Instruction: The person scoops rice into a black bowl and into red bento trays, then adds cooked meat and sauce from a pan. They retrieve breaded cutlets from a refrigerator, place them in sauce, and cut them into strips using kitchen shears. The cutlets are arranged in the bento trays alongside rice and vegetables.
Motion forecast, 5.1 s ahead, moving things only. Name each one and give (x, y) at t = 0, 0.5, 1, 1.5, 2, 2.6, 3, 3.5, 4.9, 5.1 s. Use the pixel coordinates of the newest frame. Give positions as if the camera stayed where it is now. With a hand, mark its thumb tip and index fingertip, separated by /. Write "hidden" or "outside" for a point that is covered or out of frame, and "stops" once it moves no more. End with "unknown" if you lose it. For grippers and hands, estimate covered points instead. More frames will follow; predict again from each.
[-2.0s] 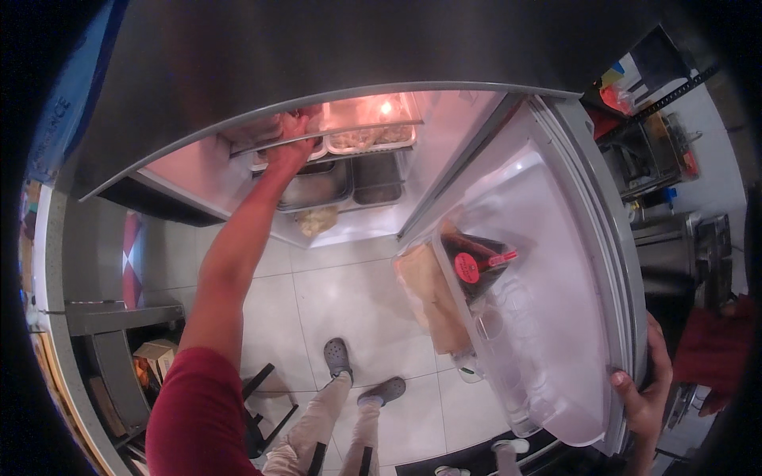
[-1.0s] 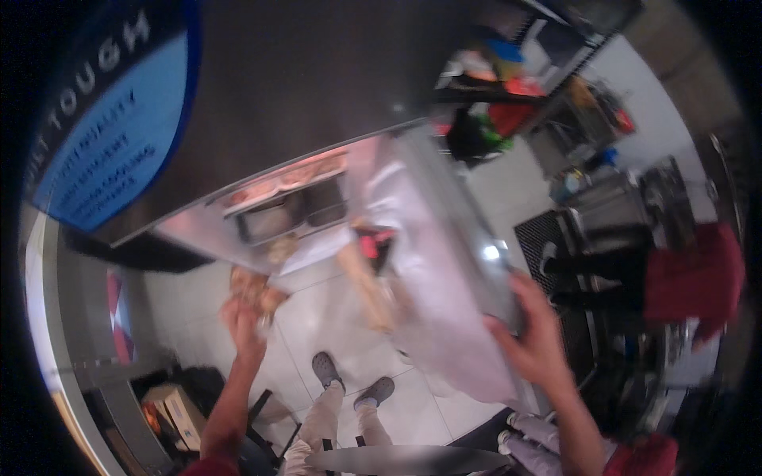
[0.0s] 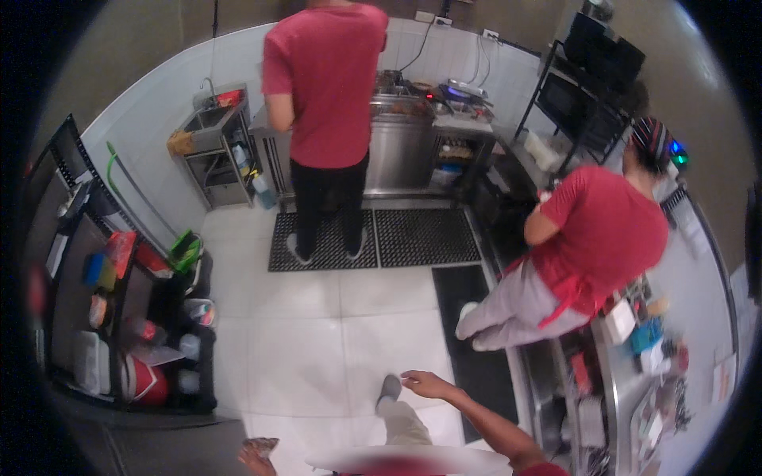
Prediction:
clear plastic bags of meat: (260, 449) (376, 240) (476, 131) (456, 115) (457, 96) (495, 98) (498, 96) (476, 99) (467, 91) (467, 91)
left hand: (254, 449)/(254, 446) (373, 240)/(373, 230) (473, 128)/(475, 122) (454, 105)/(451, 98) (396, 113)/(395, 109) (459, 94)/(459, 98) (482, 102)/(480, 107) (397, 125)/(392, 125) (430, 112)/(426, 111) (421, 126)/(416, 124)
right hand: (399, 384)/(401, 377) (429, 223)/(424, 224) (477, 130)/(469, 135) (462, 107)/(454, 111) (467, 94)/(458, 96) (501, 102)/(494, 103) (502, 98)/(502, 102) (471, 97)/(475, 99) (476, 101)/(476, 103) (456, 104)/(456, 108)

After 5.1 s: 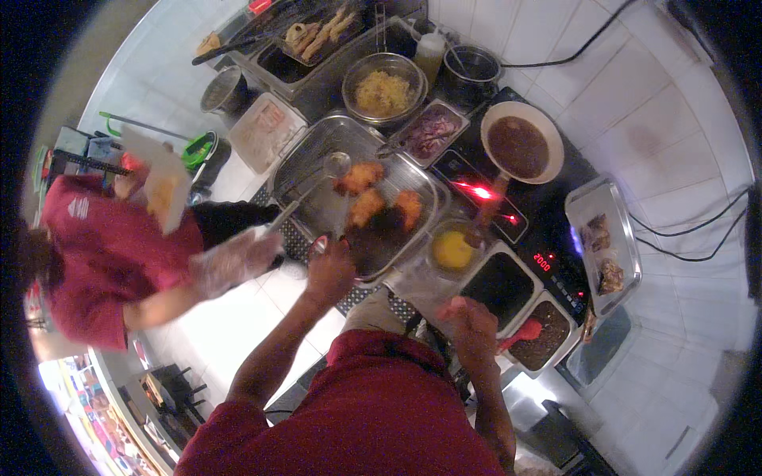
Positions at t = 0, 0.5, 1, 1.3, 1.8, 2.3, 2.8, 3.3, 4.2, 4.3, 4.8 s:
wooden spoon: (363, 252) (299, 175) (297, 169) stops
red and black kitchen shears: (325, 240) (342, 237) (347, 232) (335, 234) (259, 183) (300, 231) (309, 246) (313, 244) (309, 267) (302, 263) (287, 241)
metal tongs: (406, 137) (406, 137) (406, 137) (406, 137) (406, 137) (406, 137) (427, 143) (410, 202) (389, 237) (385, 236) (380, 226)
left hand: (352, 264)/(350, 250) (296, 197)/(290, 184) (338, 252)/(340, 241) (325, 239)/(339, 238) (256, 206)/(265, 187) (286, 230)/(311, 240) (315, 255)/(328, 267) (322, 248)/(337, 254) (327, 281)/(333, 286) (318, 273)/(327, 276) (296, 257)/(311, 253)
right hand: (453, 305)/(448, 307) (355, 263)/(368, 264) (338, 254)/(365, 244) (334, 245)/(351, 240) (358, 173)/(386, 169) (399, 144)/(412, 160) (403, 150)/(416, 152) (421, 229)/(431, 241) (404, 261)/(415, 266) (401, 260)/(412, 264) (393, 250)/(404, 259)

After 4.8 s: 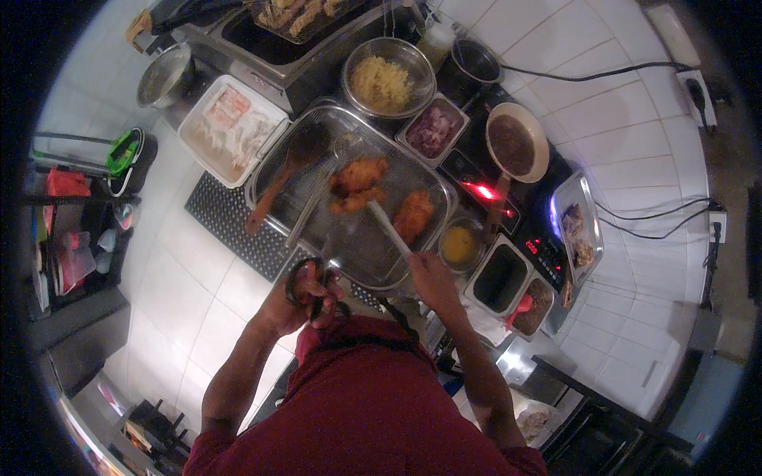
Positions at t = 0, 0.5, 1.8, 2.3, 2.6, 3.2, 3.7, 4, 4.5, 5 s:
red and black kitchen shears: (317, 274) (310, 284) (324, 251) stops
metal tongs: (392, 232) (389, 222) (593, 298) (592, 313) (590, 316) (587, 323) (586, 320) (585, 319) (592, 307) (563, 208)
breaded cutlet: (356, 200) (359, 209) (591, 262) (596, 280) (595, 281) (592, 286) (591, 285) (586, 284) (590, 272) (548, 161)
red plastic scoop: (520, 308) (520, 308) (520, 308) (522, 303) (537, 293) (494, 280) (535, 239) (523, 142) (527, 220) (504, 286)
left hand: (321, 287)/(331, 276) (309, 287)/(318, 291) (504, 280)/(512, 254) (504, 323)/(508, 317) (510, 311)/(519, 301) (468, 282)/(468, 275) (488, 226)/(483, 236) (492, 136)/(485, 140) (458, 230)/(479, 222) (401, 273)/(395, 262)
right hand: (410, 255)/(413, 259) (399, 240)/(396, 250) (576, 320)/(565, 318) (578, 333)/(567, 328) (575, 336)/(564, 329) (569, 342)/(559, 335) (566, 342)/(556, 334) (565, 341)/(554, 331) (570, 328)/(559, 321) (545, 210)/(534, 206)

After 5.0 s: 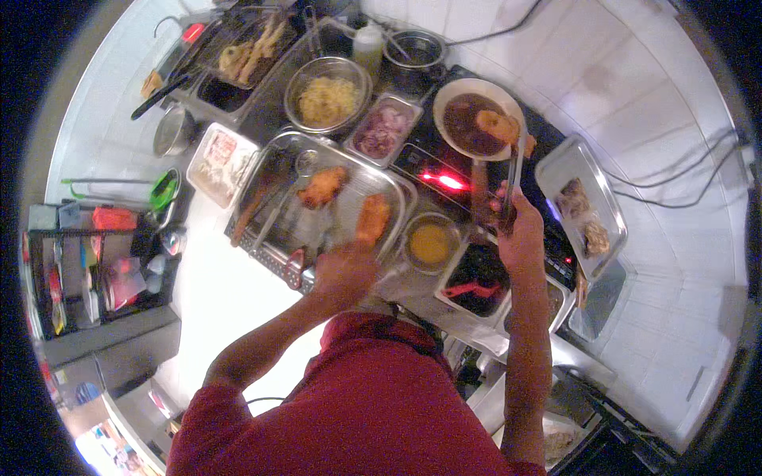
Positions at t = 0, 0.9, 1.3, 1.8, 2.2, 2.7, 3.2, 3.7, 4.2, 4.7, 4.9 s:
red and black kitchen shears: (298, 261) (251, 212) (386, 145) (447, 110) (443, 116) (442, 107) (436, 100) (446, 119) (448, 117) (447, 110) (450, 115)
metal tongs: (514, 178) (506, 160) (495, 151) (480, 143) (469, 147) (466, 147) (477, 148) stops
breaded cutlet: (504, 130) (509, 123) (505, 115) (493, 108) (488, 115) (488, 122) (495, 117) (492, 117) (492, 119) stops
left hand: (369, 276)/(364, 265) (252, 221)/(243, 203) (388, 145)/(393, 148) (458, 117)/(442, 127) (451, 128)/(437, 131) (436, 124)/(431, 120) (444, 111)/(430, 117) (455, 125)/(438, 134) (450, 128)/(435, 132) (447, 124)/(433, 128) (451, 130)/(437, 138)
right hand: (516, 189)/(502, 187) (497, 166)/(481, 164) (485, 160)/(470, 158) (469, 148)/(458, 146) (451, 153)/(445, 152) (451, 149)/(443, 149) (464, 149)/(453, 149) stops

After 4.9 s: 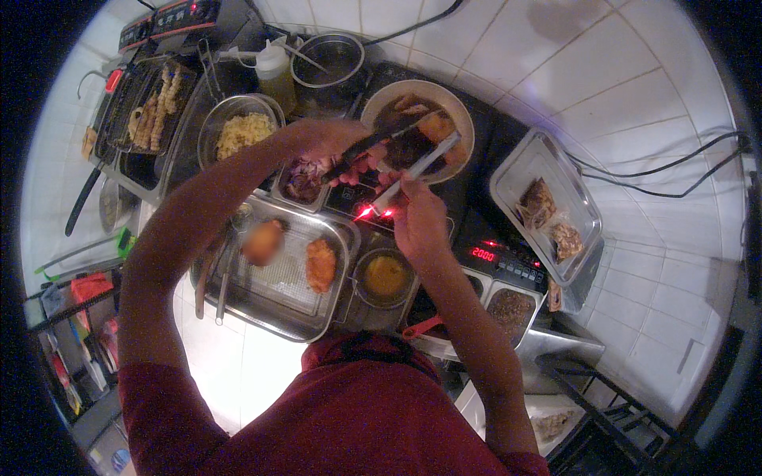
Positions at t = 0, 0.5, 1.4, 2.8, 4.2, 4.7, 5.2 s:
red and black kitchen shears: (377, 140) (385, 143) (383, 136) (395, 150) (380, 152) (383, 166) (386, 164)
metal tongs: (416, 173) (412, 172) (407, 173) (409, 177) (411, 190) (404, 186) (404, 182)
breaded cutlet: (438, 130) (436, 130) (434, 139) (440, 139) (439, 148) stops
left hand: (380, 161)/(367, 171) (392, 165)/(381, 173) (374, 165)/(362, 167) (394, 168)/(380, 178) (381, 169)/(365, 178) (385, 188)/(367, 201) (385, 188)/(371, 199)
right hand: (402, 178)/(393, 174) (402, 176)/(388, 176) (397, 175)/(385, 173) (397, 178)/(385, 175) (398, 195)/(397, 192) (392, 188)/(384, 187) (390, 189)/(381, 188)

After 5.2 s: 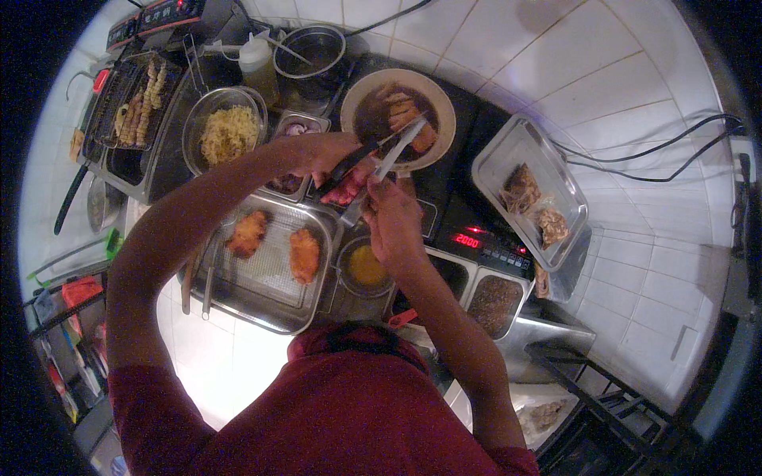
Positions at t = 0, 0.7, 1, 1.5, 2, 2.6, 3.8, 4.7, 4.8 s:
red and black kitchen shears: (367, 151) (366, 157) (370, 154) (363, 153) (372, 150) (372, 159) (362, 151) (371, 171) (371, 169)
metal tongs: (385, 168) (422, 184) (433, 192) (446, 203) (445, 202) (439, 204) (451, 193) (447, 199) (446, 200)
left hand: (366, 174)/(353, 186) (347, 170)/(353, 180) (324, 193)/(350, 190) (338, 178)/(341, 182) (359, 178)/(345, 185) (365, 168)/(358, 182) (357, 178)/(345, 178) (356, 196)/(348, 200) (359, 193)/(351, 198)
right hand: (370, 174)/(362, 174) (421, 206)/(414, 198) (431, 222)/(424, 210) (453, 237)/(445, 224) (452, 236)/(442, 223) (446, 236)/(442, 223) (464, 214)/(455, 214) (460, 229)/(449, 224) (457, 232)/(446, 227)

